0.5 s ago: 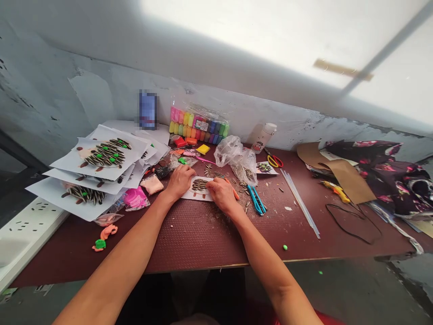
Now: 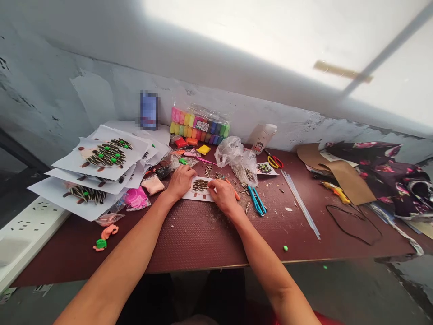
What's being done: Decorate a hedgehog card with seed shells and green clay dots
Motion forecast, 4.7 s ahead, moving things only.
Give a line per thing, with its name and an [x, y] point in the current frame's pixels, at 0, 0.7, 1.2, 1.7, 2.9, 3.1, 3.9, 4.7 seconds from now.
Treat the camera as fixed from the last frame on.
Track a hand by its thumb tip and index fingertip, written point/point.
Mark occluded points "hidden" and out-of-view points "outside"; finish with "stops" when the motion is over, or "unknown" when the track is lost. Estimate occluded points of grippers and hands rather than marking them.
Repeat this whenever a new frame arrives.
striped sunflower seed shell: hidden hidden [220, 175] [212, 186] [209, 186] stops
right hand: [209, 188]/[207, 189] [219, 177]/[216, 177] [222, 175]/[220, 176] [217, 187]/[213, 188] [212, 187]/[209, 190] [212, 187]/[208, 190] [213, 188]/[205, 186] [212, 189]/[205, 187]

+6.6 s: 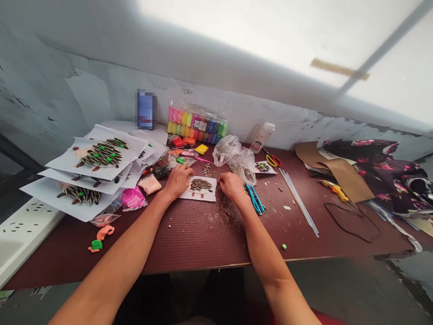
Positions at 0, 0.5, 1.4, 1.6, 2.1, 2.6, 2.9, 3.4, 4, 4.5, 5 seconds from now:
striped sunflower seed shell: [218, 180] [212, 178] [206, 188] [206, 189] [205, 189] [204, 189] [204, 187] hidden hidden hidden hidden
right hand: [222, 181]/[218, 182] [215, 179]/[210, 178] [208, 189]/[204, 191] [207, 188]/[204, 191] [208, 188]/[204, 190] [207, 187]/[203, 190] [207, 187]/[202, 190] [210, 186]/[208, 188] [219, 182]/[216, 184] [209, 173]/[203, 174] [211, 174]/[208, 175]

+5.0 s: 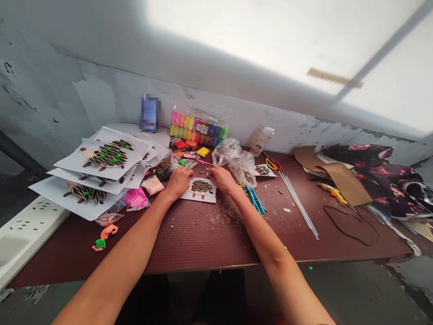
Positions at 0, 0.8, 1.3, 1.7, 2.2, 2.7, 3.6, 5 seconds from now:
striped sunflower seed shell: hidden hidden [210, 170] [212, 171] [212, 184] [211, 188] stops
right hand: [212, 176]/[209, 177] [218, 174]/[214, 174] [212, 172]/[212, 172] [215, 175]/[211, 172] [215, 186]/[211, 185] [215, 190]/[210, 191] [212, 189]/[208, 192] [211, 190]/[208, 194]

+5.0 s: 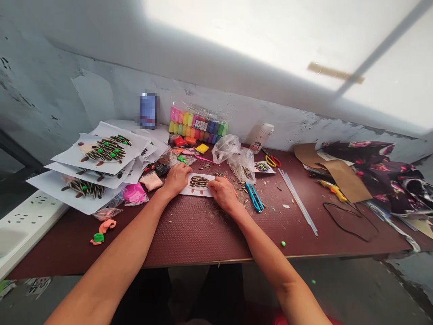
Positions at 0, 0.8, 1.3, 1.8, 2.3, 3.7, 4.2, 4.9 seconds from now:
striped sunflower seed shell: hidden hidden [219, 169] [210, 178] [202, 183] [199, 185] stops
right hand: [210, 186]/[207, 190] [218, 173]/[217, 174] [219, 171]/[218, 171] [213, 179]/[211, 180] [205, 185]/[202, 185] [201, 185]/[197, 187] [200, 187]/[197, 188] [200, 187]/[197, 192]

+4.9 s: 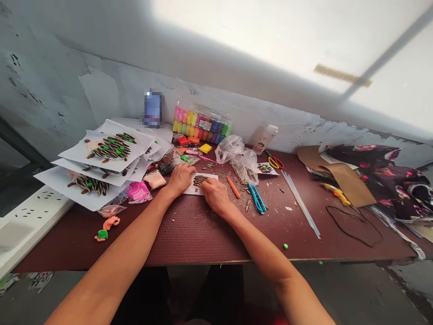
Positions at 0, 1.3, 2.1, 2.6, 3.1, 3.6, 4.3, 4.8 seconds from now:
striped sunflower seed shell: hidden hidden hidden hidden hidden [223, 174] [208, 182] [207, 185]
right hand: [202, 187]/[200, 192] [221, 177]/[218, 178] [201, 187]/[201, 188] [208, 179]/[207, 182] [224, 176]/[222, 178] [224, 174]/[222, 175] [209, 182]/[208, 185] [210, 185]/[207, 187]

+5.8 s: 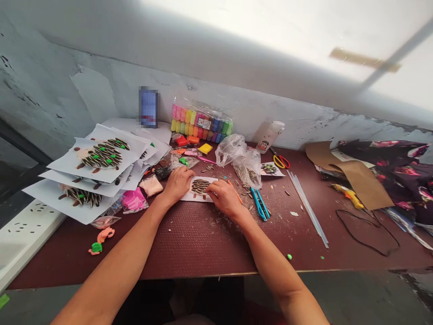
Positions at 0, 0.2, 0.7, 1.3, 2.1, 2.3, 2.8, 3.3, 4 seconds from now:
striped sunflower seed shell: hidden hidden hidden hidden hidden hidden hidden [206, 166] [214, 187]
right hand: [207, 191]/[204, 194] [206, 191]/[205, 195] [206, 192]/[206, 195] [205, 193]/[206, 195] [217, 183]/[211, 181] [216, 182]/[210, 179] [210, 169]/[206, 169] [207, 168]/[206, 168] [216, 187]/[215, 189]

